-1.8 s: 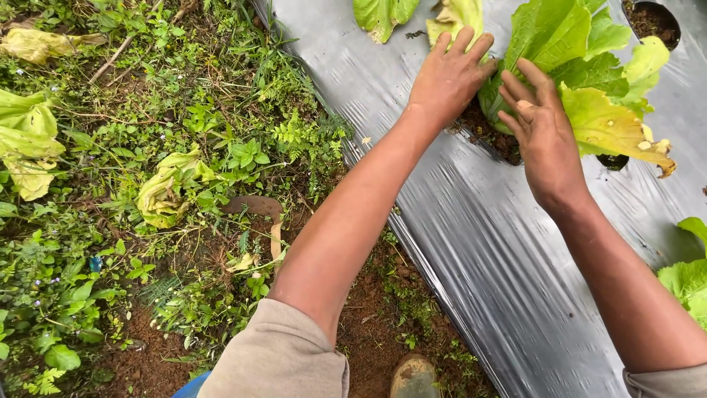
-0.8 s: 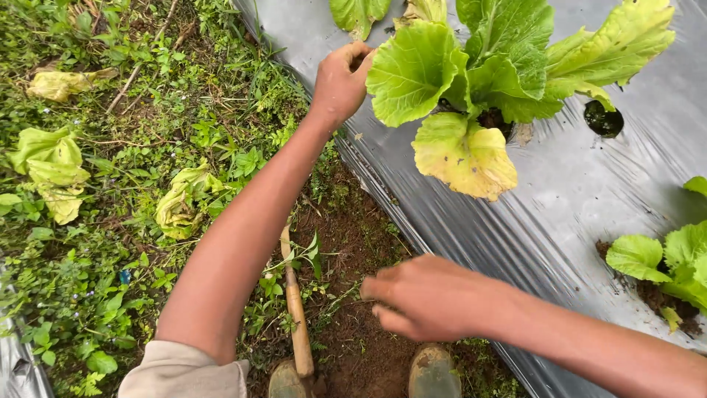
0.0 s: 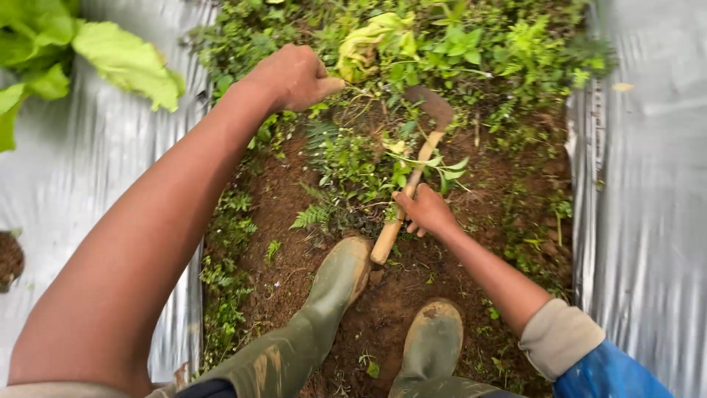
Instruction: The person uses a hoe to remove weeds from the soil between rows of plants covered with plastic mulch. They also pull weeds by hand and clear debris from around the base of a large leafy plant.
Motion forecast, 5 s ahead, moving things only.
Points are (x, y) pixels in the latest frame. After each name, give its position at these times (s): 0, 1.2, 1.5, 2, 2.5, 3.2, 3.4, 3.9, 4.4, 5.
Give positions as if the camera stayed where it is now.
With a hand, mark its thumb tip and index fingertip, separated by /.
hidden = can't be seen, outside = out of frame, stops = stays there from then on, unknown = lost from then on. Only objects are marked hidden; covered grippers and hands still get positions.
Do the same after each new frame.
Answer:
sickle-shaped hoe with wooden handle: (412, 184) (631, 99) (705, 114) (665, 118) (599, 122) (594, 126) (581, 140) (592, 132) (619, 138) (619, 146)
left hand: (339, 81)/(318, 98) (571, 165)/(589, 149) (599, 114)/(612, 72) (557, 69)/(561, 38) (519, 82)/(515, 80) (507, 105)/(506, 100) (506, 108)/(507, 102) (551, 72)/(513, 82) (563, 90)/(550, 91) (543, 54)/(533, 69)
right hand: (401, 196)/(417, 196) (580, 161)/(597, 145) (641, 177)/(662, 173) (604, 170)/(620, 170) (553, 164)/(562, 153) (556, 166)/(566, 150) (544, 178)/(550, 165) (549, 178)/(563, 160) (574, 181)/(588, 167) (574, 185)/(589, 172)

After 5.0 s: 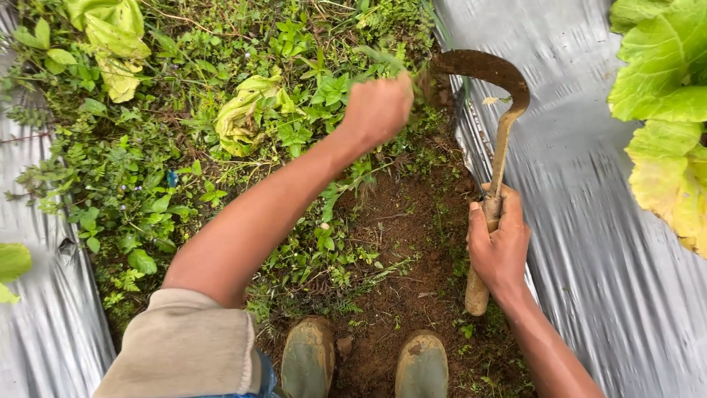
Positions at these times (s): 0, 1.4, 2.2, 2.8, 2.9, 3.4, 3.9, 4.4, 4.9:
sickle-shaped hoe with wooden handle: (497, 172) (470, 158) (450, 207) (470, 193) (467, 193) (454, 225) (454, 235) (442, 236) (478, 203)
left hand: (404, 87)/(401, 100) (404, 131)/(395, 132) (397, 159)/(388, 155) (418, 157)/(403, 145) (409, 153)/(400, 150) (392, 160)/(389, 163) (388, 162)/(386, 169) (379, 171)/(374, 175) (451, 162)/(433, 142)
right hand: (478, 206)/(485, 189) (451, 196)/(455, 175) (442, 231)/(443, 215) (453, 222)/(461, 202) (451, 224)/(457, 204) (446, 239)/(448, 221) (449, 252)/(449, 235) (433, 258)/(431, 244) (457, 235)/(459, 218)

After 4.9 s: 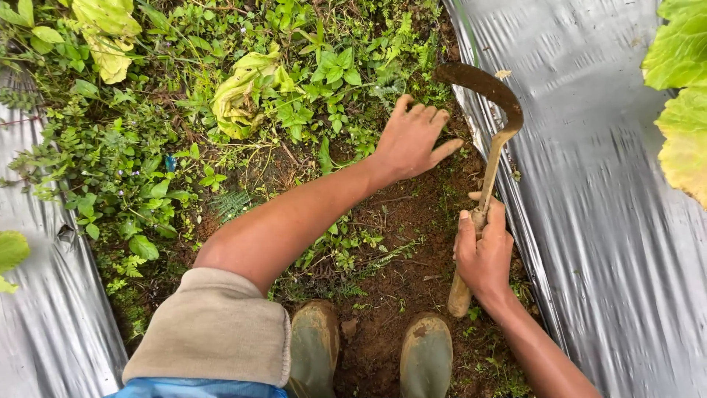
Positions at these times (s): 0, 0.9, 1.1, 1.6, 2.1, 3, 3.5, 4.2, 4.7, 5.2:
sickle-shaped hoe with wooden handle: (488, 182) (497, 183) (499, 182) (490, 181) (477, 178) (447, 174) (472, 143) (479, 127) (462, 106) (436, 144)
left hand: (461, 140)/(441, 119) (429, 133)/(433, 126) (421, 133)/(421, 136) (375, 189)/(363, 189) (410, 154)/(393, 99) (372, 126)/(367, 125) (358, 156)/(354, 144) (406, 81)/(400, 17) (395, 78)/(397, 65) (382, 91)/(383, 93)
right hand: (465, 217)/(468, 199) (475, 221)/(479, 201) (476, 221)/(481, 200) (468, 216)/(473, 195) (459, 207)/(461, 188) (434, 199)/(434, 183) (454, 178)/(454, 159) (458, 155)/(460, 142) (442, 138)/(443, 120) (429, 159)/(430, 147)

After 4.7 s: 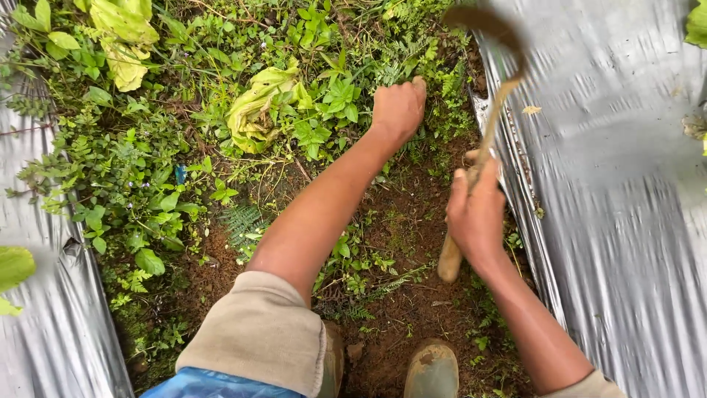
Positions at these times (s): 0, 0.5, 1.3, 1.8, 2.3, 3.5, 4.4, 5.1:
sickle-shaped hoe with wooden handle: (485, 146) (454, 180) (475, 175) (468, 191) (460, 207) (439, 221) (488, 210) (453, 221)
left hand: (411, 104)/(413, 90) (397, 116)/(398, 117) (386, 143)/(384, 145) (383, 151)/(383, 148) (382, 156)/(380, 154) (375, 168)/(361, 169) (422, 170)/(421, 126) (385, 148)/(395, 129)
right hand: (462, 177)/(465, 159) (447, 195)/(447, 182) (451, 211)/(452, 196) (449, 222)/(451, 208) (450, 226)/(452, 213) (428, 235)/(428, 227) (468, 234)/(471, 220) (445, 234)/(445, 222)

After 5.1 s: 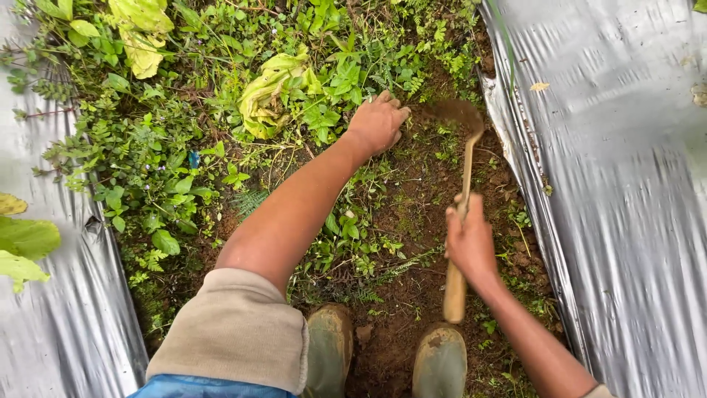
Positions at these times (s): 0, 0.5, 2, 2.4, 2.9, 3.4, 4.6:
sickle-shaped hoe with wooden handle: (465, 199) (450, 232) (483, 216) (465, 213) (465, 222) (469, 229) (472, 206)
left hand: (396, 131)/(406, 111) (393, 148)/(401, 124) (368, 179)/(380, 164) (395, 158)/(383, 129) (373, 166)/(373, 155) (366, 188)/(361, 178) (373, 147)/(379, 107)
right hand: (456, 212)/(457, 201) (435, 251)/(435, 242) (463, 231)/(467, 218) (452, 226)/(453, 213) (455, 234)/(453, 225) (459, 240)/(455, 234) (457, 219)/(458, 213)

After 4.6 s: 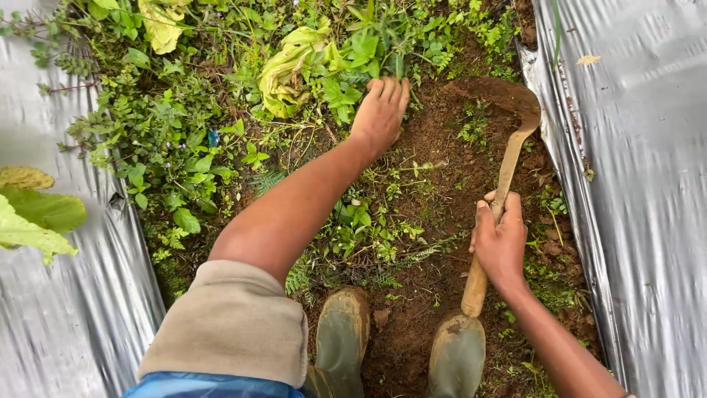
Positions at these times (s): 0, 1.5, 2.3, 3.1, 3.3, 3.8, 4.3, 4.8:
sickle-shaped hoe with wooden handle: (502, 192) (447, 196) (471, 204) (536, 156) (504, 123) (401, 131) (466, 151) (421, 213)
crumpled wilted yellow-green leaf: (294, 70) (294, 70) (294, 70) (294, 70) (294, 70) (295, 99) (333, 146) (309, 166)
left hand: (396, 128)/(403, 86) (374, 143)/(372, 136) (360, 172)/(354, 177) (344, 122)/(356, 100) (329, 138)/(344, 136) (330, 175)/(332, 152) (345, 173)/(342, 164) (339, 178)/(333, 134)
right hand: (485, 206)/(485, 199) (437, 202)/(432, 203) (460, 217)/(455, 217) (519, 175)/(526, 155) (486, 137)/(488, 123) (393, 138)/(390, 133) (453, 162)/(452, 156) (417, 221)/(416, 217)

